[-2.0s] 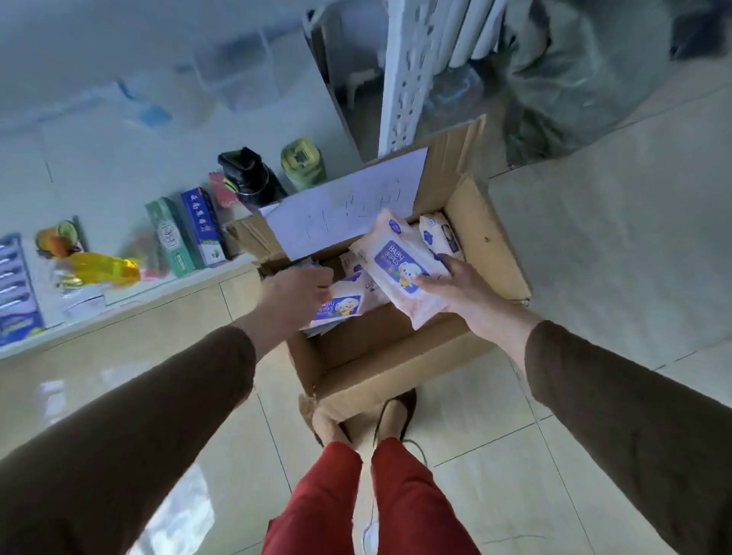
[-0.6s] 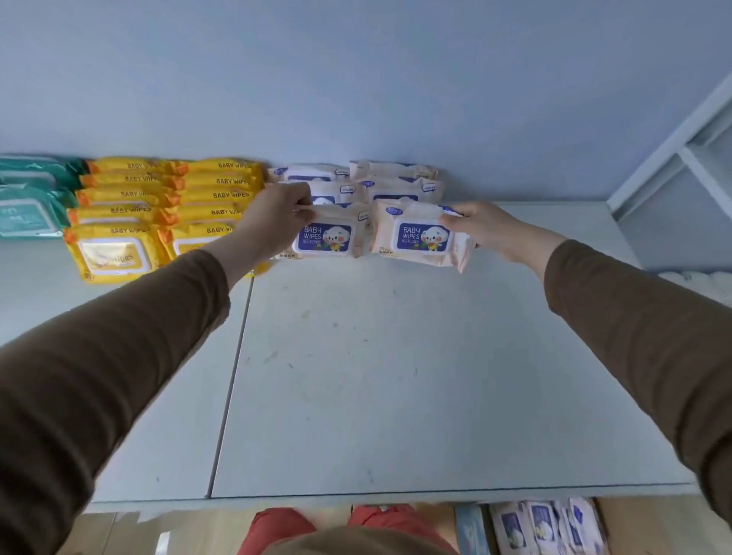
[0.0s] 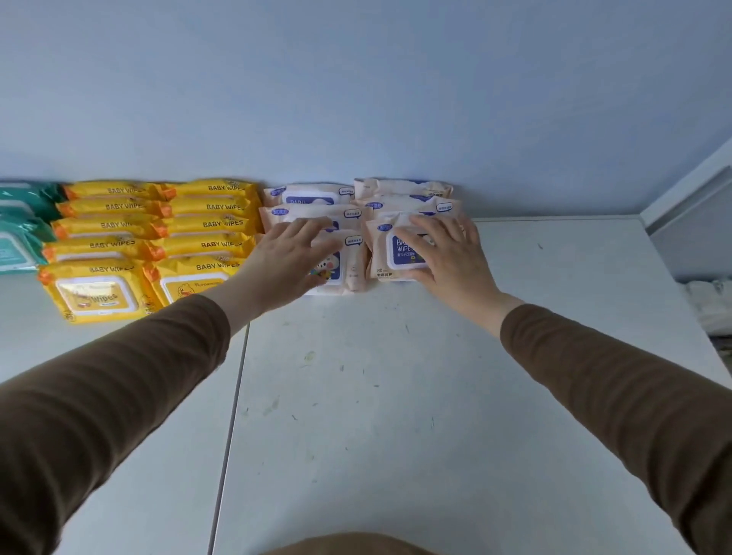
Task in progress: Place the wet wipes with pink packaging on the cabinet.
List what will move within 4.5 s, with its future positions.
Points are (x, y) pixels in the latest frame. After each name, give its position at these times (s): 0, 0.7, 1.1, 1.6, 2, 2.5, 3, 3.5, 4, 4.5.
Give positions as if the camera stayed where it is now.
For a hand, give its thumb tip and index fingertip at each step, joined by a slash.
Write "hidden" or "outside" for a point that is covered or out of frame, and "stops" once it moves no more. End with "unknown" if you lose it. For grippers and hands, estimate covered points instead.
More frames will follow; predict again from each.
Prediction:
pink baby wipes pack: (324, 262) (314, 248) (315, 232) stops
pink baby wipes pack: (412, 248) (411, 242) (409, 221) stops
pink baby wipes pack: (530, 550) (530, 550) (530, 550) (530, 550) (530, 550) (530, 550) (533, 554) outside outside outside
pink baby wipes pack: (563, 544) (563, 544) (563, 544) (563, 544) (563, 544) (563, 544) (560, 538) (553, 535) outside outside
left hand: (326, 282)/(339, 243) (324, 279)/(336, 234) (355, 336)/(361, 286) outside outside outside (524, 546)/(543, 531) (516, 551)/(527, 535) outside outside
right hand: (413, 269)/(405, 231) (424, 271)/(407, 235) (450, 342)/(439, 313) outside outside outside outside/(576, 552) (547, 548)/(565, 547) outside outside

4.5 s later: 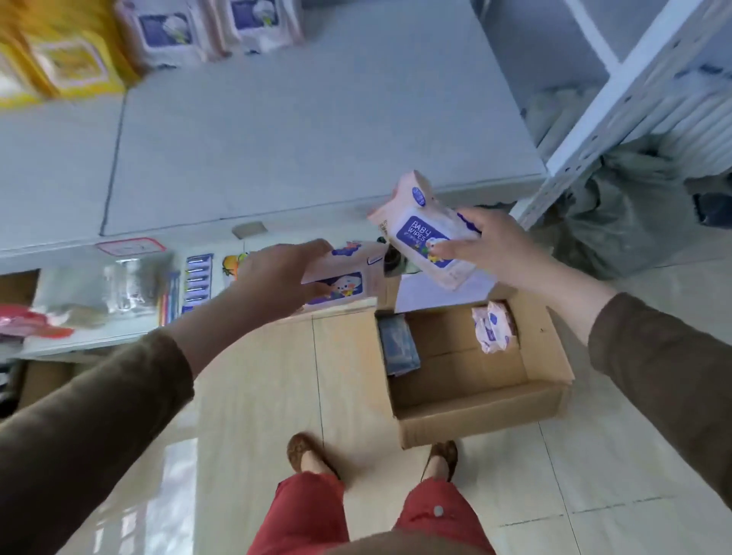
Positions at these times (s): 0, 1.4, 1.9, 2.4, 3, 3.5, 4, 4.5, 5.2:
pink baby wipes pack: (341, 280) (179, 53) (182, 54) (177, 35) stops
pink baby wipes pack: (424, 232) (269, 46) (274, 55) (271, 28) stops
pink baby wipes pack: (485, 330) (485, 330) (485, 330) (485, 330) (485, 330) (485, 330) (485, 330) (475, 332) (455, 361)
pink baby wipes pack: (500, 325) (500, 325) (500, 325) (500, 325) (500, 325) (500, 325) (502, 319) (492, 324) (484, 328)
left hand: (332, 288)/(330, 255) (164, 44)/outside (172, 55)/outside (211, 104)/(204, 56) (358, 261)/(372, 226) (473, 338)/(478, 315) (476, 325)/(482, 311) (475, 338)/(481, 320) (451, 366)/(444, 353)
right hand: (432, 249)/(441, 239) (263, 26)/outside (266, 54)/outside (282, 89)/(275, 43) (453, 263)/(456, 230) (551, 336)/(553, 323) (510, 327)/(512, 328) (495, 331)/(502, 333) (476, 323)/(484, 322)

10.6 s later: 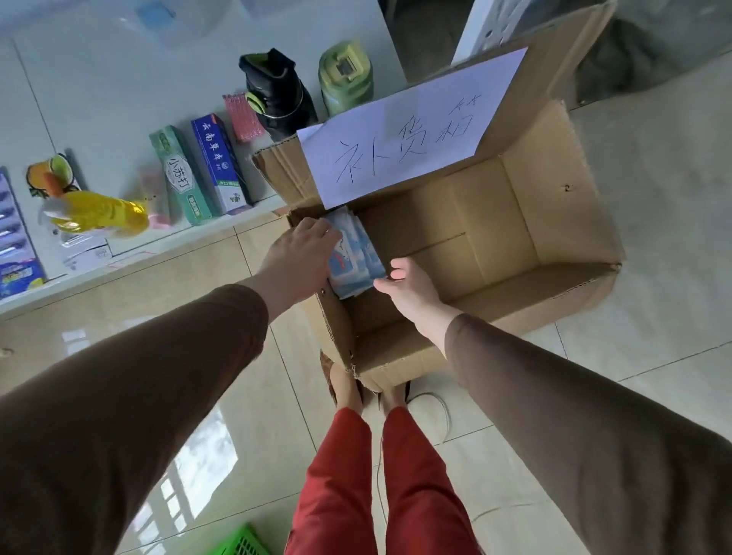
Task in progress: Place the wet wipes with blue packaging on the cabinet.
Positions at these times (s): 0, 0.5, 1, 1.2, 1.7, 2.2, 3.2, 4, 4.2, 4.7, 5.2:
blue wet wipes pack: (351, 254) (351, 251) (366, 260) (411, 265) (428, 257) (448, 239) hidden hidden hidden hidden hidden
blue wet wipes pack: hidden hidden (345, 224) (358, 254) (357, 265) (374, 266) hidden hidden hidden hidden hidden
left hand: (327, 264)/(336, 233) (333, 257)/(337, 225) (336, 260)/(337, 229) (337, 257)/(349, 227) (337, 268)/(369, 238) (365, 274)/(366, 240) unknown
right hand: (375, 282)/(391, 265) (334, 270)/(367, 259) (356, 272)/(368, 266) (403, 271)/(415, 262) (418, 256)/(427, 255) (445, 243)/(443, 227) unknown

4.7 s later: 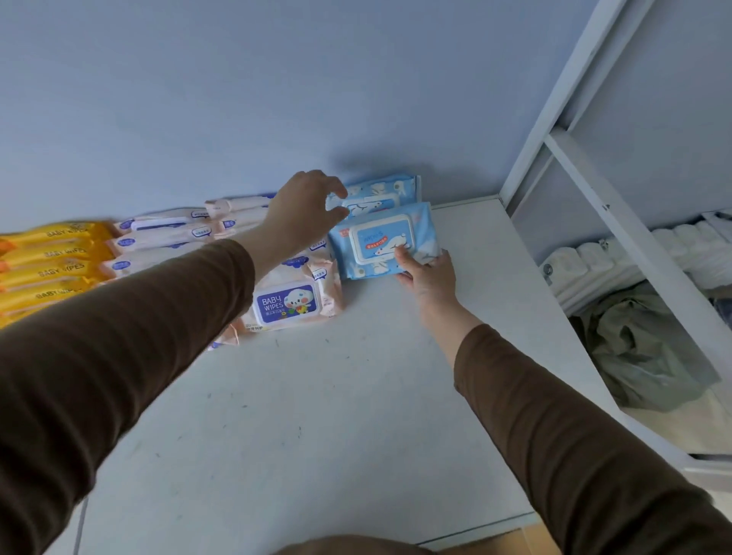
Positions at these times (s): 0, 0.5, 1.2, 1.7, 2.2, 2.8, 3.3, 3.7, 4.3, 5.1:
left hand: (344, 209)/(343, 196) (361, 251)/(346, 184) (369, 231)/(353, 179) (280, 270)/(259, 217) (272, 308)/(247, 248) (216, 343)/(179, 269) (170, 374)/(137, 309) outside outside outside
right hand: (396, 248)/(413, 252) (391, 257)/(430, 215) (392, 241)/(406, 202) (352, 268)/(361, 240) (314, 291)/(322, 269) (278, 322)/(255, 262) (235, 362)/(212, 329) (42, 361)/(46, 304) (53, 347)/(57, 287) outside

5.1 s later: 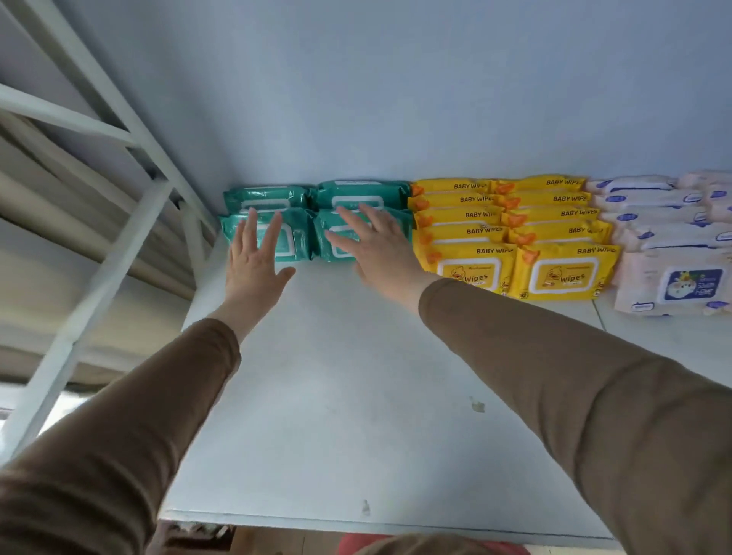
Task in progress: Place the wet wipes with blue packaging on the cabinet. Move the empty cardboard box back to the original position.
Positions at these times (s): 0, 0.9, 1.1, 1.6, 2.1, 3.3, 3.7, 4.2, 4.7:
left hand: (289, 267)/(274, 213) (301, 264)/(287, 211) (341, 284)/(331, 230) (598, 455)/(582, 396) outside outside outside outside outside
right hand: (368, 255)/(331, 229) (380, 256)/(355, 228) (421, 282)/(401, 247) outside/(726, 407) outside outside outside outside outside

